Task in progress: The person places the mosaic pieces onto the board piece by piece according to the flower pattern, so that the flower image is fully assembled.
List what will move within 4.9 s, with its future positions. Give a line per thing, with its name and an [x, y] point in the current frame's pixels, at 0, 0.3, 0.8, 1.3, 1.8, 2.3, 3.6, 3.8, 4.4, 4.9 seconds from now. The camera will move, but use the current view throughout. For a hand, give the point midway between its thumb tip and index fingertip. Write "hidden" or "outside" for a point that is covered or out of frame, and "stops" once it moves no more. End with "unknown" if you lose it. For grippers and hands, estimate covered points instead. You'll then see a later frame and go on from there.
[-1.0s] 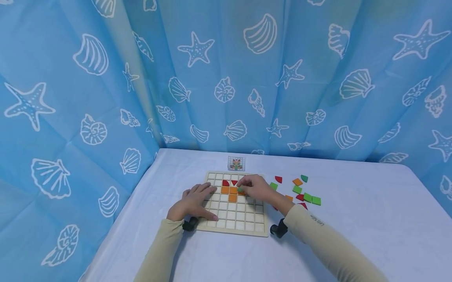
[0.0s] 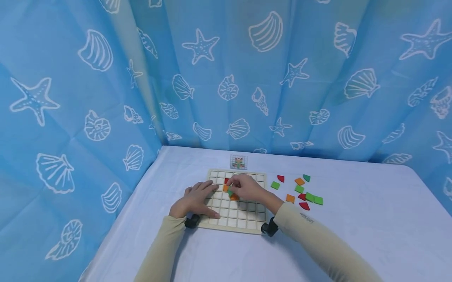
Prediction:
right hand: [231, 186] [229, 188] [229, 191] [227, 192] [228, 192] [231, 188] [301, 173] [302, 174] [308, 176] [309, 174]

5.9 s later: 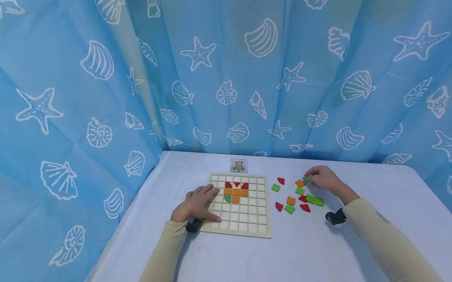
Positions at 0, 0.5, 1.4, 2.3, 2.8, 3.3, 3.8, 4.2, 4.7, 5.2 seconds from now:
dark green quarter-circle tile: [307, 179] [312, 177] [273, 180] [245, 201] stops
right hand: [305, 176] [308, 176] [275, 176] [247, 196] [245, 198] [245, 198] [251, 190] [264, 184] [274, 182] [276, 185]

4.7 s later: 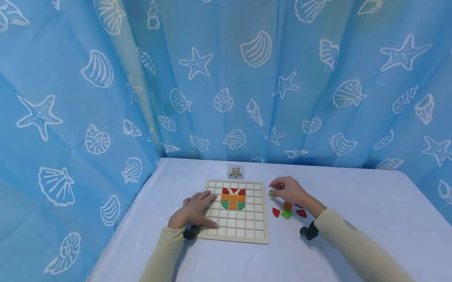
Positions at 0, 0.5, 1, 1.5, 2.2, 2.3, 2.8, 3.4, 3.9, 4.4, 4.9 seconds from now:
light green square tile: [272, 193] [272, 193] [273, 193] [273, 193] [271, 192] [272, 191] [267, 181] [244, 198] [233, 210] stops
right hand: [271, 187] [272, 190] [272, 191] [272, 191] [271, 191] [272, 189] [268, 178] [246, 194] [236, 205] [234, 210] [235, 211]

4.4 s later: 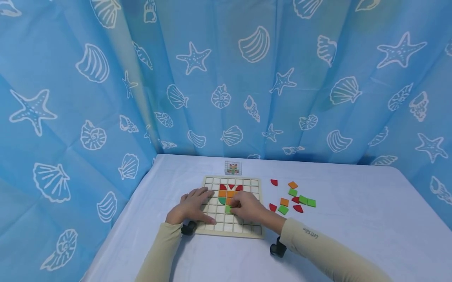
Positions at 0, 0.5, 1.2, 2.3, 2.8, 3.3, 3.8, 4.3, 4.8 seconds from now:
right hand: [232, 206] [232, 207] [233, 207] [259, 190] [272, 184] [272, 184] [272, 181] [271, 184] [270, 185]

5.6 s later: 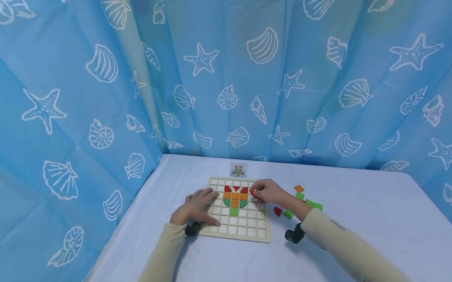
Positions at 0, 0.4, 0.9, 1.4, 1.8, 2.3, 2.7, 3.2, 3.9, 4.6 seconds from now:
red quarter-circle tile: [254, 193] [245, 191] [234, 200] [230, 201] [225, 207] stops
right hand: [254, 189] [247, 190] [235, 197] [230, 199] [226, 202] [227, 204] [226, 207] [226, 204] [246, 195] [277, 197]

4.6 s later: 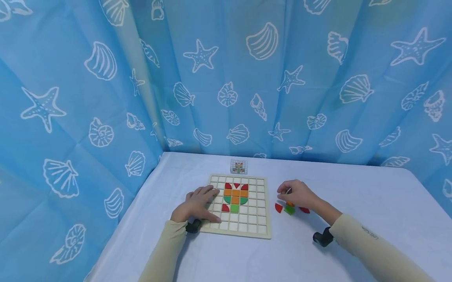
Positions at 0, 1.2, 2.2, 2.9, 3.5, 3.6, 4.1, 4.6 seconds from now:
light green square tile: [290, 209] [290, 209] [290, 209] [290, 209] [287, 210] [287, 209] [283, 197] [265, 190]
right hand: [278, 194] [275, 203] [276, 203] [286, 202] [285, 208] [285, 209] [281, 198] [262, 188]

